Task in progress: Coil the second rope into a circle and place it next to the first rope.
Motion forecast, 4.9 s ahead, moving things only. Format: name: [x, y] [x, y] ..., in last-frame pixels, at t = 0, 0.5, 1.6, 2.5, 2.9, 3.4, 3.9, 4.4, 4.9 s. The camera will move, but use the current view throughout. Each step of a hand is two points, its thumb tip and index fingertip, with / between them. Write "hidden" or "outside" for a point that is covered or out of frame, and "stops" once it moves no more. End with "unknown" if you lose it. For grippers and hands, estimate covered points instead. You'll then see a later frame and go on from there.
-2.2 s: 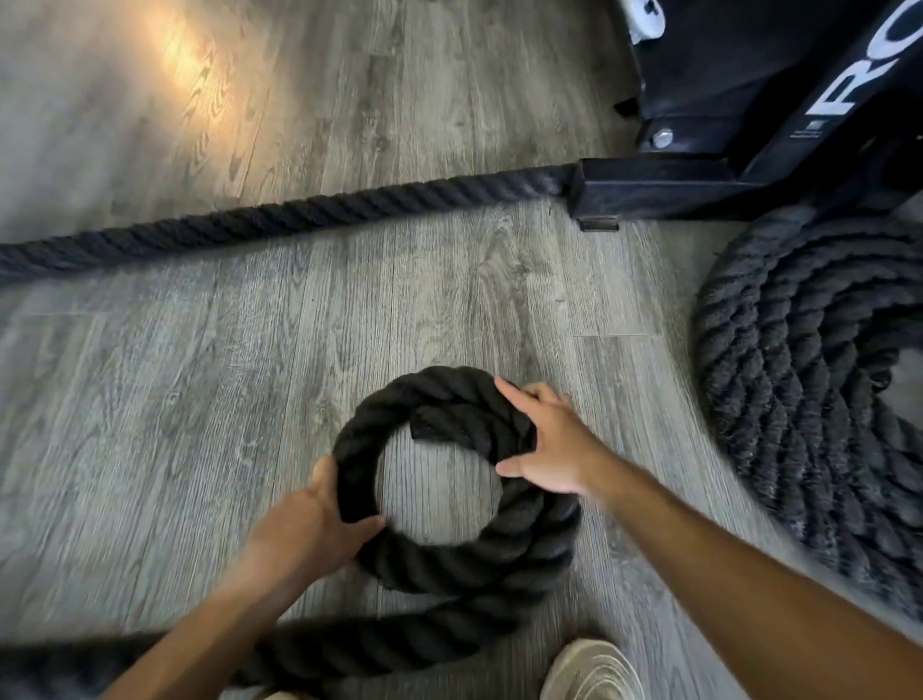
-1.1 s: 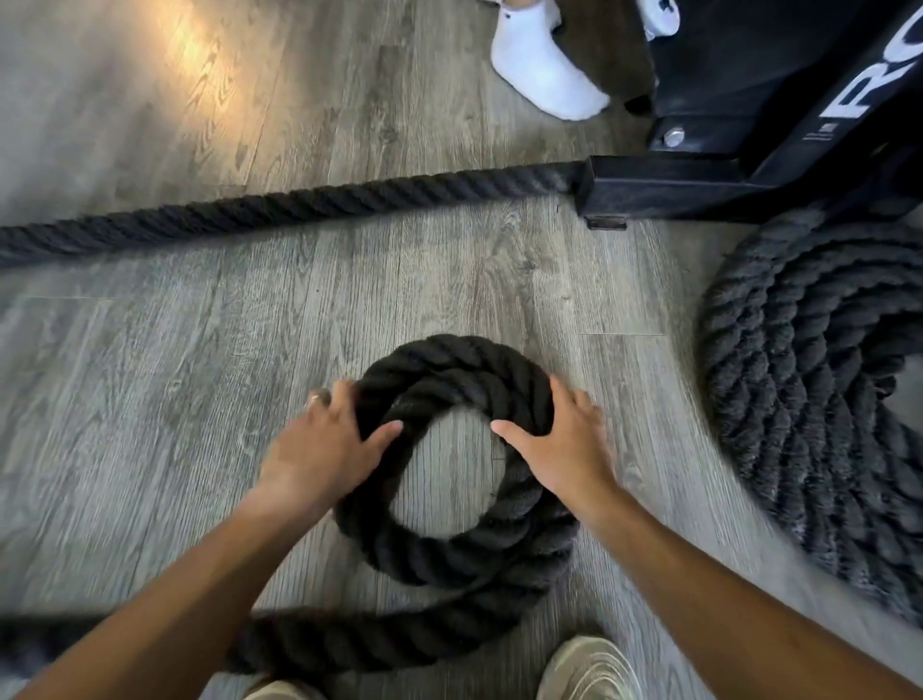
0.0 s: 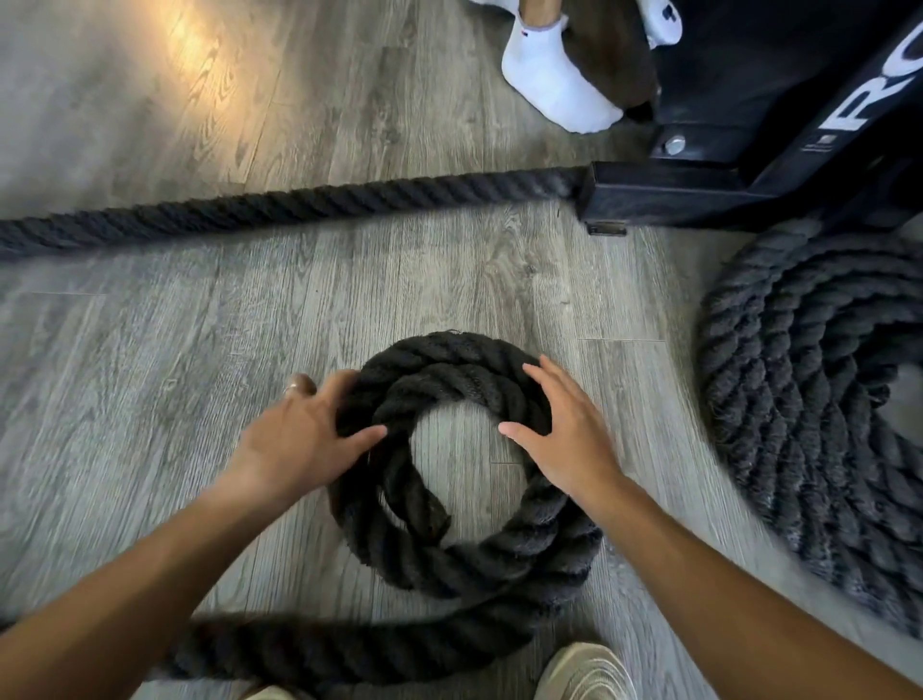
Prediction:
thick black battle rope: [464, 570] [461, 577] [448, 562] [433, 539] [438, 540] [427, 540] [422, 545] [416, 548] [423, 552]
left hand: [386, 422]/[353, 371] [398, 420]/[361, 373] [374, 510]/[305, 463] [317, 468]/[284, 434] [331, 420]/[299, 393] [297, 443]/[271, 442] [303, 397]/[280, 381] [274, 457]/[251, 457] [294, 380]/[282, 374]
right hand: [501, 421]/[533, 359] [524, 453]/[550, 396] [499, 410]/[500, 340] [520, 397]/[544, 349] [537, 451]/[594, 415] [536, 445]/[577, 394] [531, 475]/[588, 443] [548, 408]/[566, 367] [552, 516]/[594, 485]

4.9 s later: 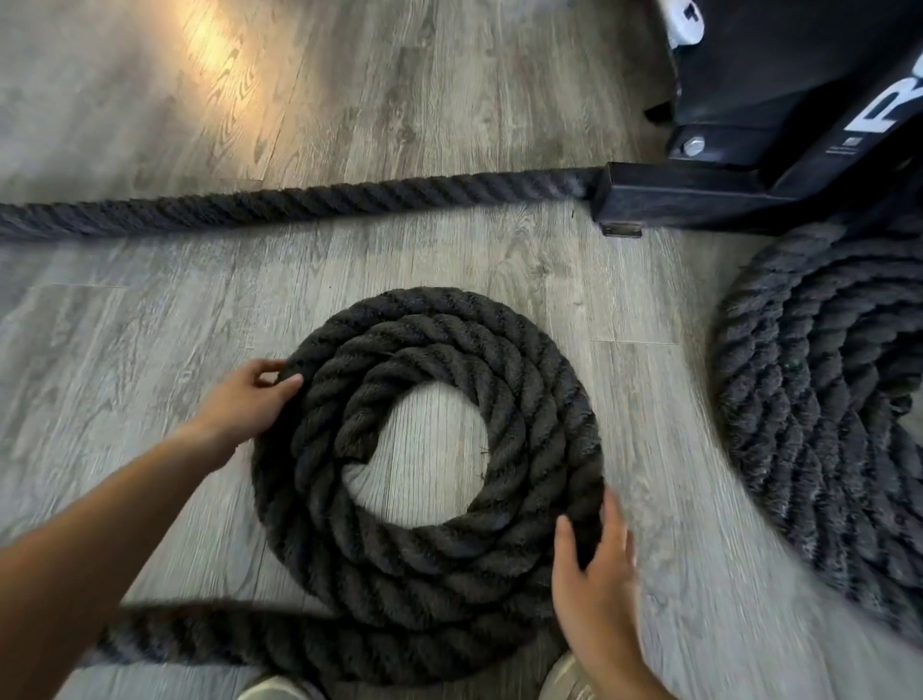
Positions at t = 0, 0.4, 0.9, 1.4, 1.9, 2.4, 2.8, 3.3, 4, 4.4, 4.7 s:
thick black battle rope: [430, 548] [436, 538] [443, 544] [437, 536] [442, 538] [439, 517] [440, 516] [426, 521] [440, 499] [445, 518] [448, 507]
left hand: [306, 374]/[294, 369] [292, 439]/[277, 477] [314, 354]/[296, 343] [289, 478]/[257, 490] [320, 373]/[310, 335] [307, 503]/[255, 496] [303, 362]/[289, 344] [272, 508]/[229, 496] [280, 418]/[253, 405] [286, 422]/[251, 402] [290, 383]/[276, 351]
right hand: [560, 517]/[603, 487] [574, 399]/[588, 382] [572, 520]/[621, 486] [572, 364]/[585, 340] [578, 510]/[623, 475] [575, 363]/[591, 343] [592, 488]/[628, 456] [566, 360]/[579, 333] [592, 363]/[608, 337] [602, 388]/[633, 373] [624, 408]/[645, 386]

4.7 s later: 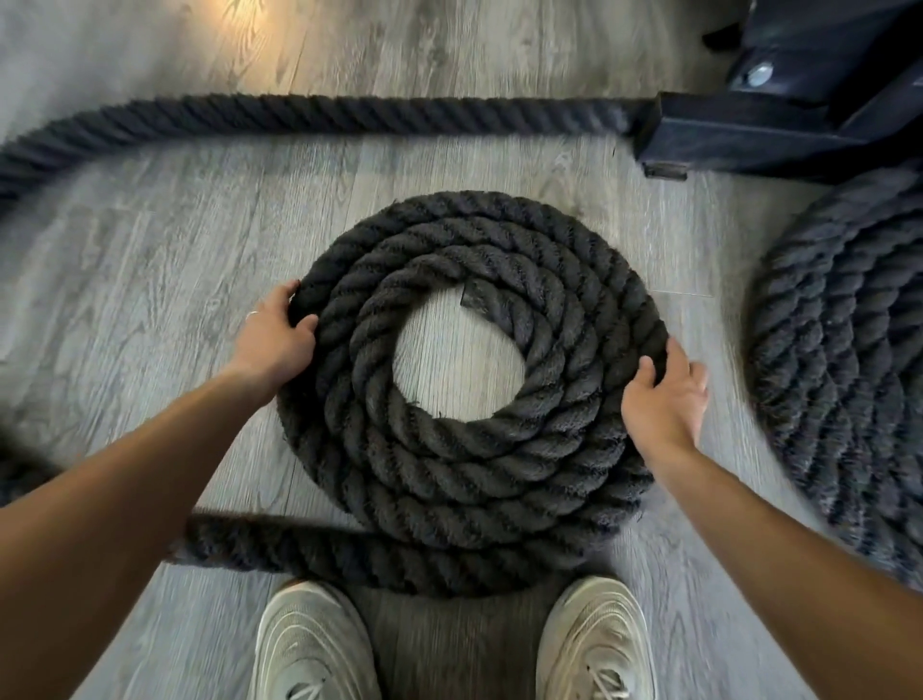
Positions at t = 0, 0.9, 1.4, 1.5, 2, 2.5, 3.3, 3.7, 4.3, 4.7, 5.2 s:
thick black battle rope: [469, 445] [467, 452] [472, 461] [473, 460] [481, 445] [479, 450] [475, 448] [469, 441] [484, 426] [514, 379] [523, 371]
left hand: [315, 317]/[301, 285] [319, 310]/[301, 281] [308, 357]/[285, 323] [316, 324]/[300, 293] [325, 396]/[286, 324] [317, 311]/[298, 269] [316, 318]/[292, 276] [311, 365]/[281, 332] [308, 330]/[272, 290] [342, 325]/[306, 319] [343, 297]/[317, 282]
right hand: [653, 358]/[676, 338] [658, 356]/[678, 331] [642, 330]/[666, 303] [647, 378]/[680, 353] [652, 293]/[658, 262] [653, 424]/[693, 395] [655, 407]/[695, 378] [670, 345]/[691, 309] [649, 380]/[707, 358] [692, 319]/[727, 300] [665, 376]/[709, 352]

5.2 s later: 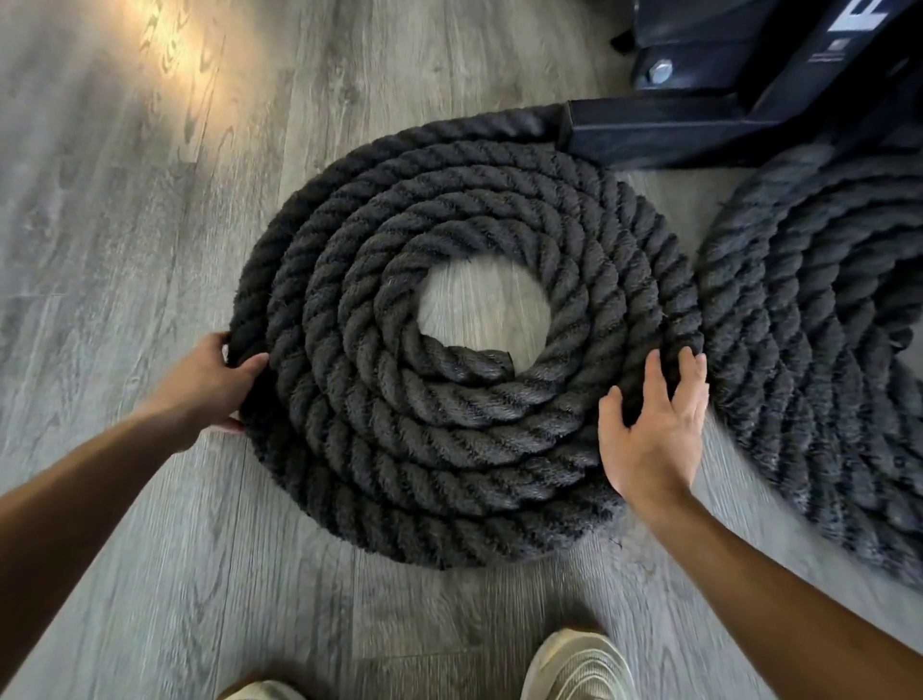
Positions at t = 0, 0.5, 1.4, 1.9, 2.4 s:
thick black battle rope: [469, 404] [471, 409] [505, 414] [486, 399] [474, 407]
left hand: [269, 354]/[243, 341] [296, 365]/[277, 308] [526, 374]/[481, 355] [467, 432]/[463, 359] [381, 409]/[349, 341]
right hand: [615, 388]/[657, 356] [628, 374]/[665, 330] [737, 355]/[775, 327] [622, 390]/[656, 349] [632, 380]/[640, 345]

